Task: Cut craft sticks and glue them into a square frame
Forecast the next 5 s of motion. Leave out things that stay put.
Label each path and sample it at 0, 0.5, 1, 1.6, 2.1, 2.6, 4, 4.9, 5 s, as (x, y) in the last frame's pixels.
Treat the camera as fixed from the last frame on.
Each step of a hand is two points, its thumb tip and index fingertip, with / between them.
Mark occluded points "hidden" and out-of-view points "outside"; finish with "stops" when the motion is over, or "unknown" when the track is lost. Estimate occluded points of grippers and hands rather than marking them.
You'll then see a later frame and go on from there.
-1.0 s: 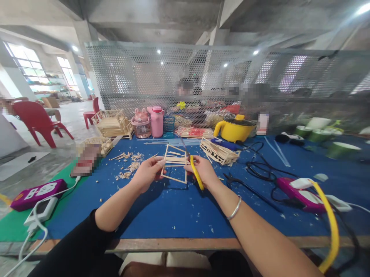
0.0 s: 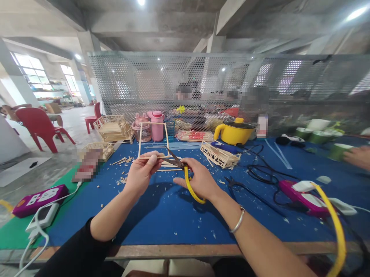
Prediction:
yellow and red handled scissors: (186, 169) (189, 166) (189, 168) (194, 163) (197, 161) (199, 170) (190, 182) stops
square craft stick frame: (154, 141) (154, 142) (155, 145) (168, 180) (175, 192) (175, 181) (166, 158) stops
left hand: (158, 155)/(157, 153) (156, 154)/(155, 152) (157, 155)/(156, 152) (157, 170)/(160, 178) (169, 174)/(165, 180) (162, 172)/(161, 168) (149, 157)/(149, 155) (150, 160)/(150, 158) (150, 160)/(150, 158)
right hand: (176, 179)/(179, 163) (184, 170)/(184, 158) (185, 171)/(183, 160) (188, 167)/(189, 157) (190, 167)/(191, 157) (191, 175)/(192, 167) (188, 188)/(188, 177) (190, 184)/(188, 176) (188, 185)/(188, 176)

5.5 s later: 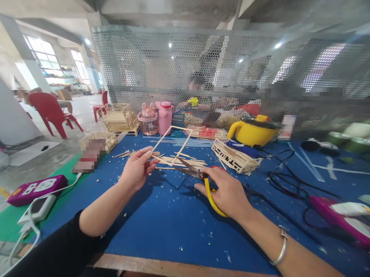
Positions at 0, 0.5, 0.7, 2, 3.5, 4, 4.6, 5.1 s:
yellow and red handled scissors: (205, 178) (206, 178) (206, 183) (250, 157) (204, 153) stops
square craft stick frame: (171, 146) (178, 150) (179, 152) (185, 172) (178, 198) stops
left hand: (152, 152)/(152, 148) (156, 156)/(157, 151) (156, 156)/(157, 151) (165, 163)/(164, 160) (159, 180)/(166, 179) (160, 179)/(166, 179) (160, 169)/(160, 166) (166, 181)/(163, 182)
right hand: (197, 185)/(200, 171) (204, 181)/(202, 171) (207, 183)/(202, 174) (234, 155)/(242, 148) (217, 176)/(220, 178) (223, 162)/(220, 161) (205, 172)/(201, 171) (203, 178)/(205, 181)

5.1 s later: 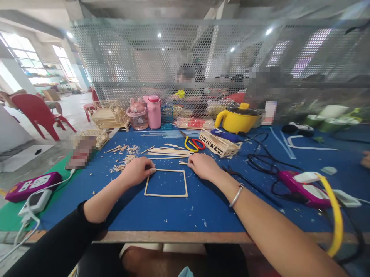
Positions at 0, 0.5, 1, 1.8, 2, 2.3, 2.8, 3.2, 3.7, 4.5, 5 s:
pair of short craft sticks: (184, 163) (175, 157) (168, 160) (169, 160) (170, 160) (170, 162) (168, 157) (170, 157) (172, 168) (168, 152) (152, 153)
left hand: (155, 169)/(153, 170) (161, 151)/(162, 151) (160, 151)/(169, 154) (163, 154)/(170, 155) (164, 155)/(170, 158) (165, 155)/(171, 160) (160, 149)/(164, 152) (160, 149)/(169, 153) (170, 163)/(173, 163) (158, 153)/(159, 158) (152, 158)/(152, 163)
right hand: (189, 164)/(191, 166) (179, 160)/(182, 165) (172, 161)/(172, 161) (175, 159)/(176, 163) (176, 160)/(176, 163) (174, 161)/(174, 162) (181, 151)/(179, 164) (178, 154)/(185, 168) (179, 164)/(188, 173) (180, 153)/(179, 146) (150, 153)/(152, 157)

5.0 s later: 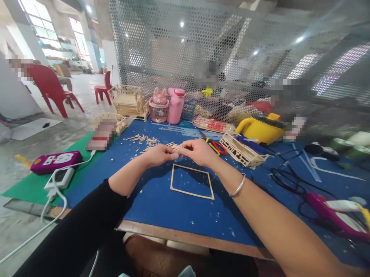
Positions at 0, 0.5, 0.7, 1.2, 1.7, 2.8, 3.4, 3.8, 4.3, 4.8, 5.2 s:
blue handled cutting pliers: (254, 187) (254, 187) (254, 187) (254, 187) (254, 187) (254, 187) (254, 187) (254, 187) (258, 190) (263, 194) (260, 192)
pair of short craft sticks: (179, 151) (178, 163) (178, 163) (178, 164) (179, 163) (182, 162) (183, 158) (185, 156) (187, 151) stops
left hand: (179, 156)/(176, 161) (169, 164)/(174, 161) (170, 164)/(174, 161) (173, 164)/(174, 164) (175, 162)/(172, 166) (187, 161)/(183, 166) (188, 159)/(187, 161) (190, 157)/(189, 163) (193, 157)/(190, 161) stops
right hand: (178, 151)/(178, 154) (178, 158)/(178, 161) (177, 158)/(176, 161) (176, 158)/(176, 160) (176, 158)/(176, 161) (180, 151)/(182, 156) (183, 148)/(182, 154) (185, 148)/(184, 153) (200, 142)/(195, 144) (258, 209)/(264, 198) (287, 212)/(271, 195)

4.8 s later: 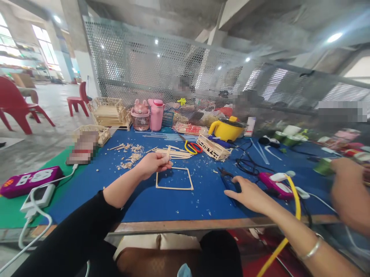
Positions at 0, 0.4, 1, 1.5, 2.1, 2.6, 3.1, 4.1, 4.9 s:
blue handled cutting pliers: (230, 179) (228, 177) (191, 146) (185, 157) (188, 162) (188, 162) (187, 163) (186, 165) (187, 162)
right hand: (227, 190)/(231, 182) (245, 188)/(235, 178) (194, 162)/(186, 152) (200, 170)/(181, 155) (199, 169)/(181, 157) (193, 168)/(179, 157) (189, 169)/(177, 158) (190, 172)/(177, 160) (187, 170)/(176, 158)

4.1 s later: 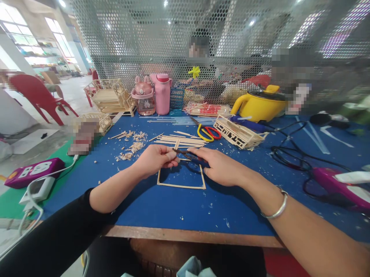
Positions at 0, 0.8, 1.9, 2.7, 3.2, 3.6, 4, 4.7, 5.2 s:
blue handled cutting pliers: (195, 158) (197, 154) (194, 155) (201, 137) (221, 125) (214, 129) (208, 134) (203, 137) (220, 125)
pair of short craft sticks: (176, 147) (177, 146) (175, 143) (187, 162) (192, 155) (191, 163) (189, 166) (188, 162) (184, 150)
left hand: (181, 153)/(178, 160) (177, 149)/(179, 149) (179, 150)/(176, 155) (194, 164)/(191, 170) (190, 165)/(190, 172) (189, 158)/(184, 172) (192, 161)/(192, 169) (195, 165)/(193, 172) (189, 156)/(190, 159)
right hand: (201, 165)/(184, 150) (197, 163)/(182, 148) (202, 164)/(186, 147) (189, 154)/(190, 149) (196, 146)/(200, 135) (193, 153)/(196, 139) (192, 154)/(193, 146) (191, 153)/(191, 150) (201, 139)/(201, 136)

